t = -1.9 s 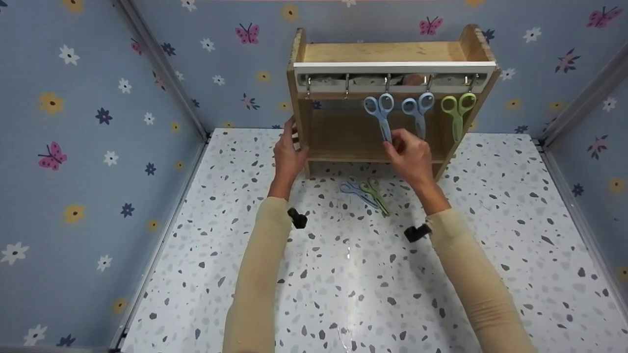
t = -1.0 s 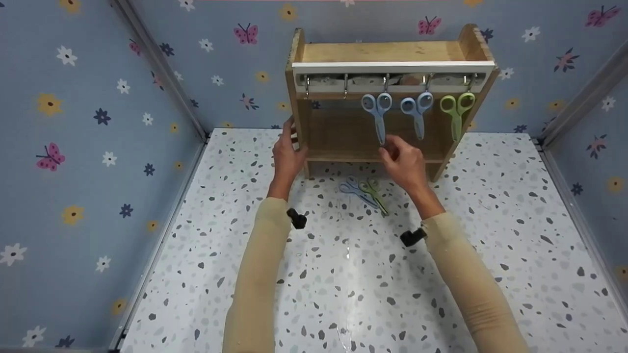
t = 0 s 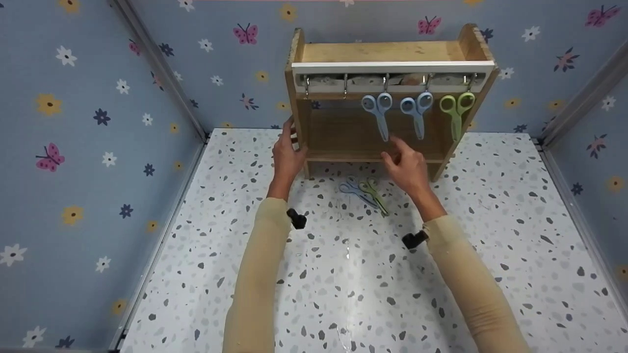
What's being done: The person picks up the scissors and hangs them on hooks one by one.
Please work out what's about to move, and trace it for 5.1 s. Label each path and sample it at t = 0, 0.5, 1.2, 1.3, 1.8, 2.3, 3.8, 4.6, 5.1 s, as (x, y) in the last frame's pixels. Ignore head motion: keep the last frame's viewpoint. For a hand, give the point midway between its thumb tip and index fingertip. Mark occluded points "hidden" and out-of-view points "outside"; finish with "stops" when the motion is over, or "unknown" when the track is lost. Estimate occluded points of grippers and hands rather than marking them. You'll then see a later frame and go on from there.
right hand: (379, 142) (378, 147) (375, 158) (374, 160) (370, 167) (370, 174) (373, 186) (371, 190) (373, 200)

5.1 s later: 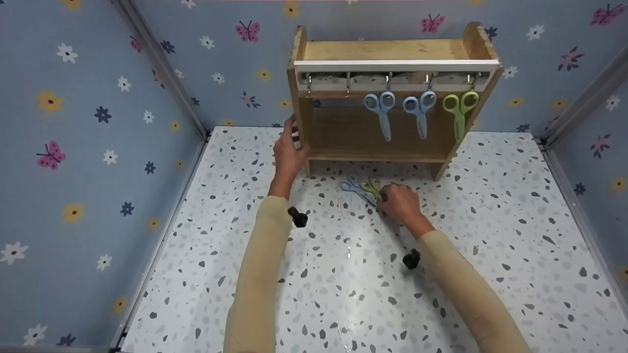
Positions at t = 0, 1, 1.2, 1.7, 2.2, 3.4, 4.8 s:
right hand: (374, 199) (373, 195) (373, 195) (374, 195) (374, 194) (375, 190) (374, 182)

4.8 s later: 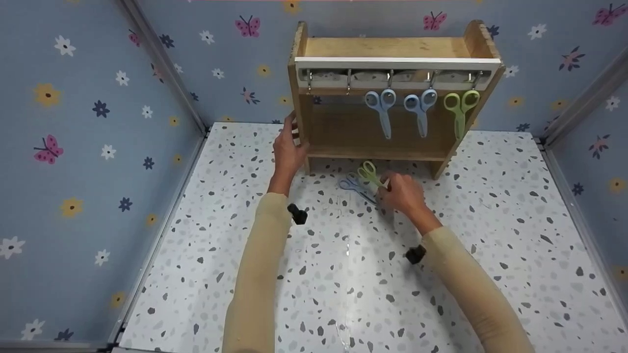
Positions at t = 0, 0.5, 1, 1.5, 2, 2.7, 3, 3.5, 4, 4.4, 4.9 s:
green scissors: (374, 178) (372, 174) (371, 168) (370, 163) (367, 159) (363, 152) (362, 150) (359, 144) (356, 137) (354, 131) (351, 126)
right hand: (374, 180) (373, 177) (373, 172) (371, 167) (369, 162) (367, 156) (366, 154) (363, 150) (360, 143) (357, 138) (354, 133)

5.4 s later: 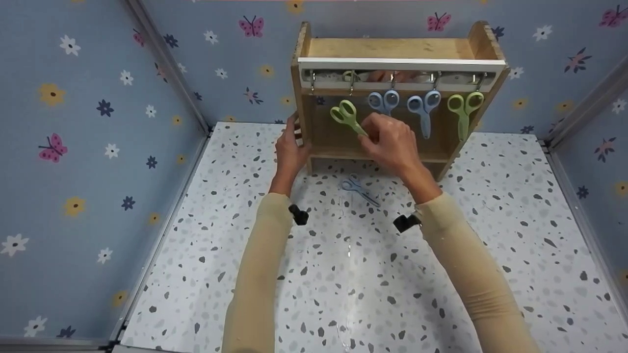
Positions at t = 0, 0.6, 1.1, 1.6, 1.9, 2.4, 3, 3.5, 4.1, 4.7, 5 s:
right hand: (356, 129) (353, 126) (350, 123) (350, 124) (351, 125) (353, 130) (356, 136) (355, 139) stops

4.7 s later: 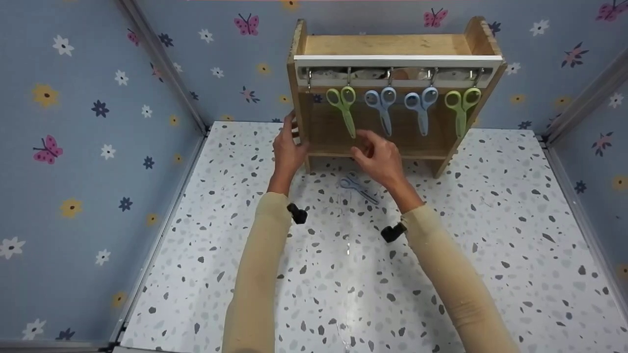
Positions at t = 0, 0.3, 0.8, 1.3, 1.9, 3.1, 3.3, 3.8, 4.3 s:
right hand: (347, 138) (349, 137) (352, 140) (355, 146) (359, 152) (359, 164) (358, 167) (357, 171) (355, 174)

